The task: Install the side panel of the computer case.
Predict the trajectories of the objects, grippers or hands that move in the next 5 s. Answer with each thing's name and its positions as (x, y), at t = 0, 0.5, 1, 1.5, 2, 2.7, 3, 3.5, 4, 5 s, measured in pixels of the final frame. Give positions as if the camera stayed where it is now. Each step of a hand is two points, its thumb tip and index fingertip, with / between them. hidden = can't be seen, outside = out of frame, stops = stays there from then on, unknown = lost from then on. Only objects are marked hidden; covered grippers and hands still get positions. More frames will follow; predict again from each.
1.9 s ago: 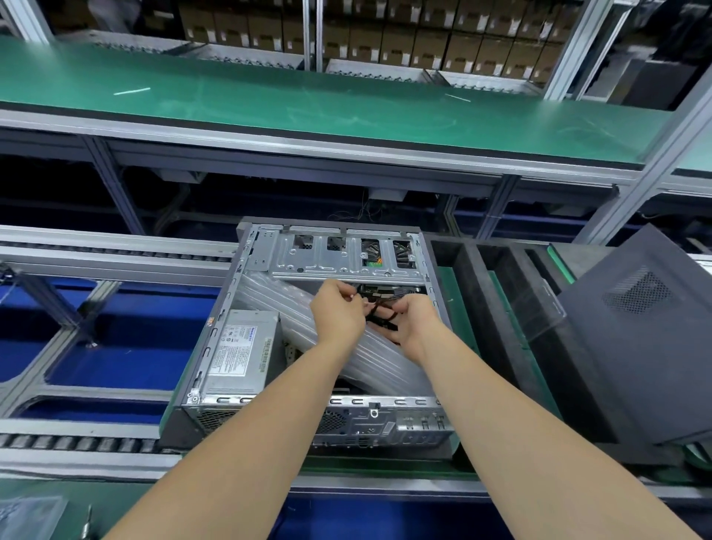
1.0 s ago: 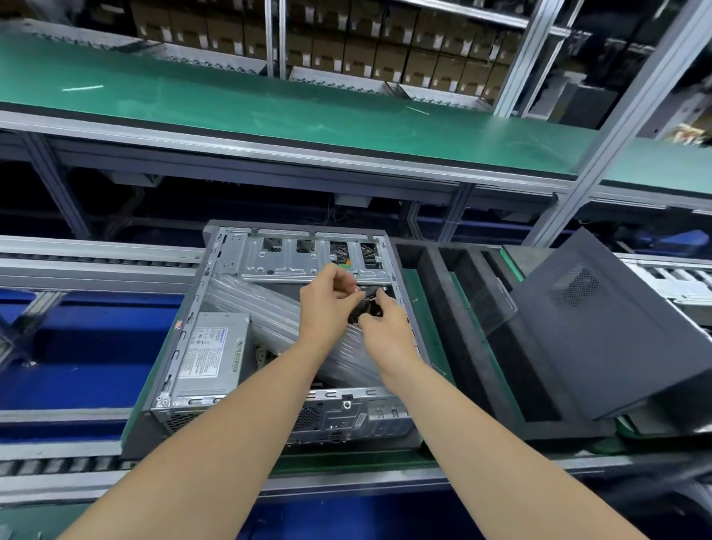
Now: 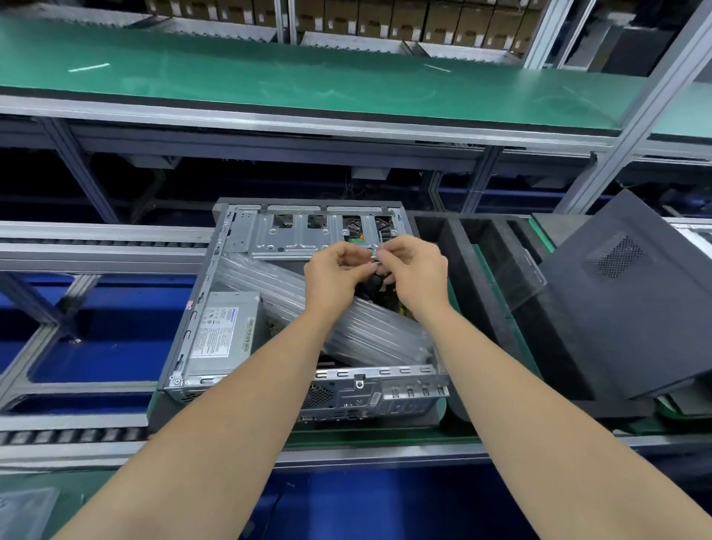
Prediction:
dark gray vented side panel: (636, 294) (636, 294) (636, 294) (636, 294) (636, 294) (636, 294) (636, 294) (636, 294) (636, 294) outside
black cable bundle: (372, 285) (370, 283) (370, 285) (369, 290) (367, 288) (348, 283) stops
thin white cable tie: (374, 257) (372, 259) (369, 261) (367, 261) (368, 263) (354, 266) (348, 275) (340, 255) hidden hidden
left hand: (375, 269)/(369, 258) (370, 265)/(355, 252) (372, 269)/(358, 254) (367, 260)/(362, 253) (366, 265)/(362, 257) (333, 262)/(334, 258) (330, 272)/(327, 265) (326, 264)/(336, 258) (564, 253)/(579, 246) (608, 226)/(571, 232)
right hand: (382, 253)/(382, 252) (379, 256)/(377, 261) (376, 262)/(374, 265) (373, 259)/(375, 263) (369, 266)/(373, 267) (367, 272)/(370, 272) (363, 277)/(363, 274) (349, 252)/(345, 254) (580, 244)/(569, 240) outside

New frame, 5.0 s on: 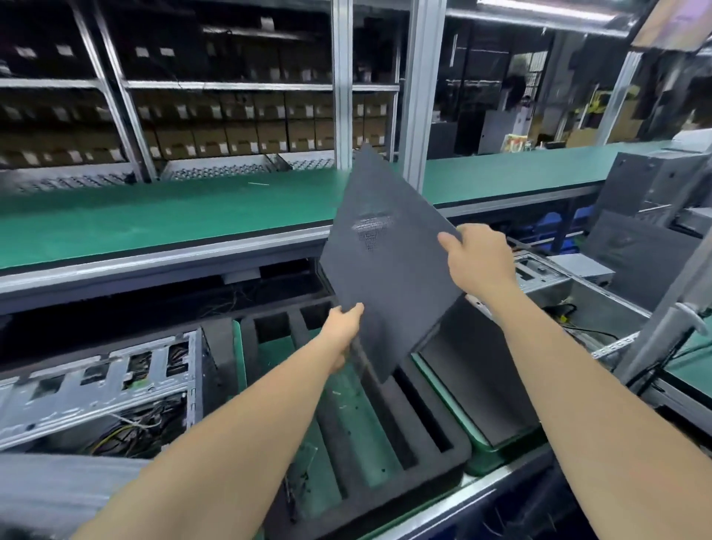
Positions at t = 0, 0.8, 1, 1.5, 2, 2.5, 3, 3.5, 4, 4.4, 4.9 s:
dark gray vented side panel: (389, 258) outside outside outside outside outside outside outside outside outside outside
left hand: (357, 302)/(345, 309) outside outside outside outside outside outside outside outside outside outside
right hand: (444, 231)/(452, 254) outside outside outside outside outside outside outside/(9, 504) outside/(47, 488) outside/(170, 446) outside/(196, 436)

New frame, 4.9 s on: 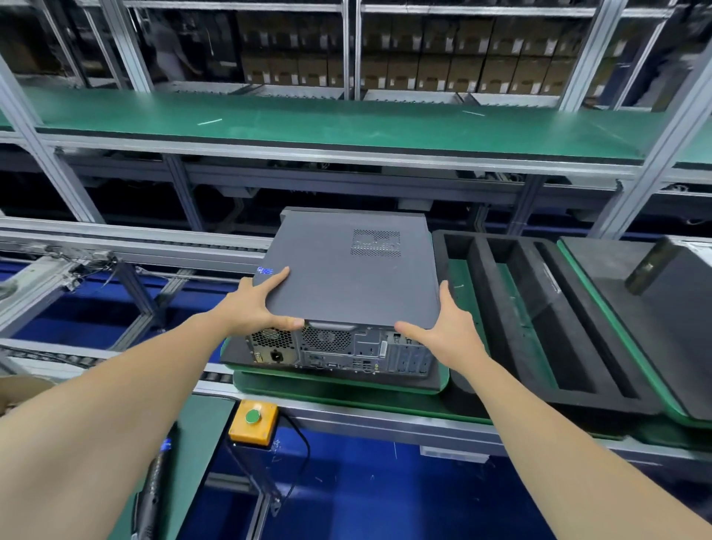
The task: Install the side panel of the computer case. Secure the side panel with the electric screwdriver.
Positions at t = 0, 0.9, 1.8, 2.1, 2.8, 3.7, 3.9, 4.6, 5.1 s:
dark gray vented side panel: (352, 264) (350, 266) (350, 273) (355, 288) (355, 297) (354, 285) (355, 276) (360, 262) (365, 258)
left hand: (304, 323)/(287, 268) (280, 276)/(261, 270) (327, 269)/(314, 250) (342, 241)/(325, 224) (307, 223)/(283, 237) (301, 223)/(282, 226) (325, 244)/(321, 229) (300, 322)/(301, 291) (125, 448)/(137, 432)
right hand: (395, 323)/(441, 281) (434, 288)/(438, 286) (389, 269)/(412, 246) (373, 246)/(398, 236) (414, 230)/(431, 239) (413, 229)/(428, 242) (391, 251)/(395, 235) (311, 317)/(318, 286) (167, 448)/(173, 429)

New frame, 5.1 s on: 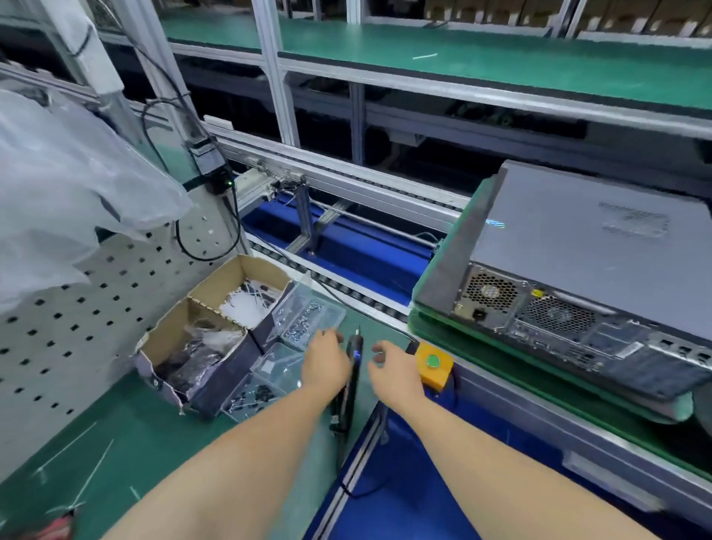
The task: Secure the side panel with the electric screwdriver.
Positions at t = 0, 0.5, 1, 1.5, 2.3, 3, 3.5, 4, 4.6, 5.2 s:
black electric screwdriver: (346, 387) (343, 385) (346, 382) (347, 382) (353, 384) (386, 367) (436, 364) (451, 370) (473, 417) (527, 441)
clear plastic screw box lid: (308, 318) (292, 301) stops
small silver screw: hidden hidden hidden hidden hidden hidden hidden hidden (447, 315) (481, 330)
left hand: (338, 348)/(343, 339) (288, 331)/(297, 327) (292, 324)/(304, 325) (289, 323)/(300, 330) (291, 320)/(304, 320) (356, 355)/(360, 350) (396, 348)/(403, 351) (421, 339)/(426, 345) (444, 316)/(453, 319) (483, 328)/(488, 333)
right hand: (375, 363)/(376, 349) (337, 367)/(357, 362) (342, 365)/(356, 361) (343, 365)/(357, 362) (346, 363)/(359, 361) (362, 343)/(374, 350) (406, 349)/(417, 345) (420, 347)/(430, 343) (452, 386)/(449, 385) (493, 405)/(496, 376)

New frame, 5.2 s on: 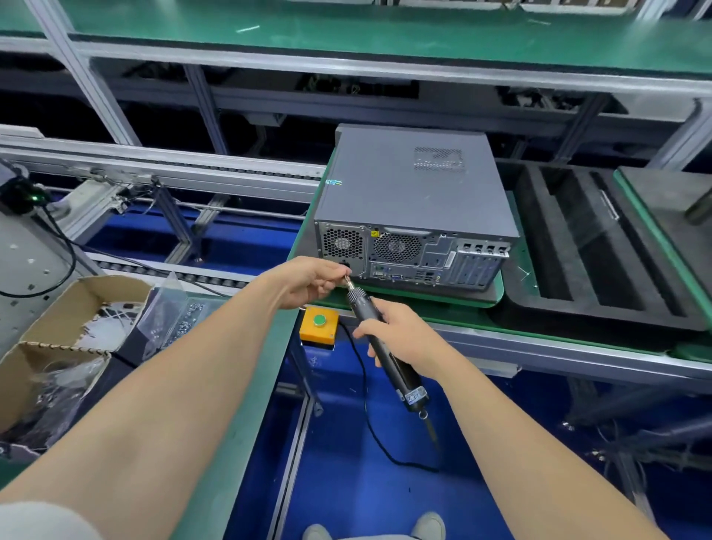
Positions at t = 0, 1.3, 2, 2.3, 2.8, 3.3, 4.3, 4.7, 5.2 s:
black electric screwdriver: (386, 349) (522, 327) (523, 327) (521, 326) (522, 324) (506, 328) (407, 339) (404, 334) (412, 338)
small silver screw: (346, 275) (504, 250) (499, 246) (502, 247) (504, 240) stops
left hand: (343, 272)/(350, 275) (506, 259)/(513, 251) (502, 257)/(508, 252) (503, 257)/(508, 254) (477, 270)/(496, 261) (474, 267)/(464, 261) (374, 262)/(376, 248) (371, 257)/(370, 243) (373, 261)/(378, 248)
right hand: (358, 331)/(361, 308) (486, 309)/(501, 270) (486, 313)/(503, 267) (483, 312)/(502, 267) (483, 305)/(497, 272) (469, 305)/(487, 275) (370, 327)/(384, 284) (364, 325)/(379, 283) (370, 328)/(378, 291)

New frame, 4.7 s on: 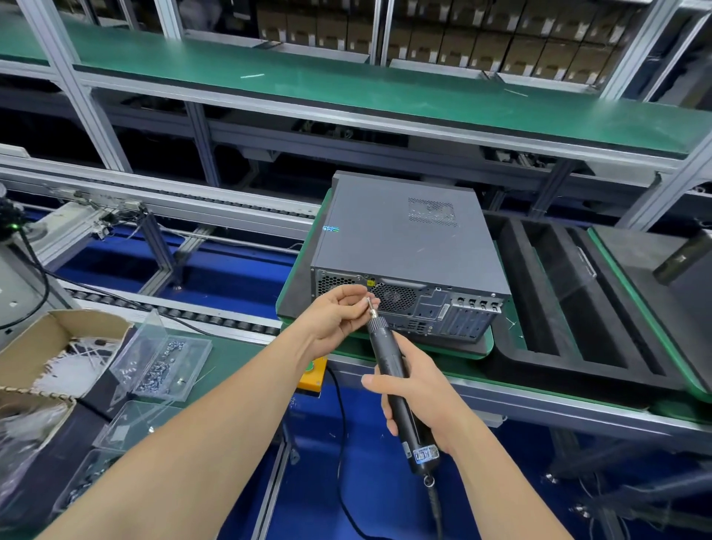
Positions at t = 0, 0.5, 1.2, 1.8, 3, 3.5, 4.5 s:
black electric screwdriver: (400, 393) (409, 398) (398, 387) (401, 384) (385, 374) (382, 365) (369, 365)
small silver screw: (368, 301) (372, 307) (375, 291) (379, 289) (368, 287) (368, 280) (365, 276)
left hand: (366, 307)/(366, 292) (368, 311)/(375, 298) (373, 295)/(370, 282) (378, 296)/(375, 286) (370, 288)/(369, 285) (371, 283)/(373, 285) (366, 294)/(373, 294)
right hand: (360, 382)/(374, 335) (367, 386)/(374, 344) (358, 374)/(375, 326) (360, 372)/(379, 322) (344, 364)/(366, 313) (343, 353)/(364, 306) (329, 351)/(354, 309)

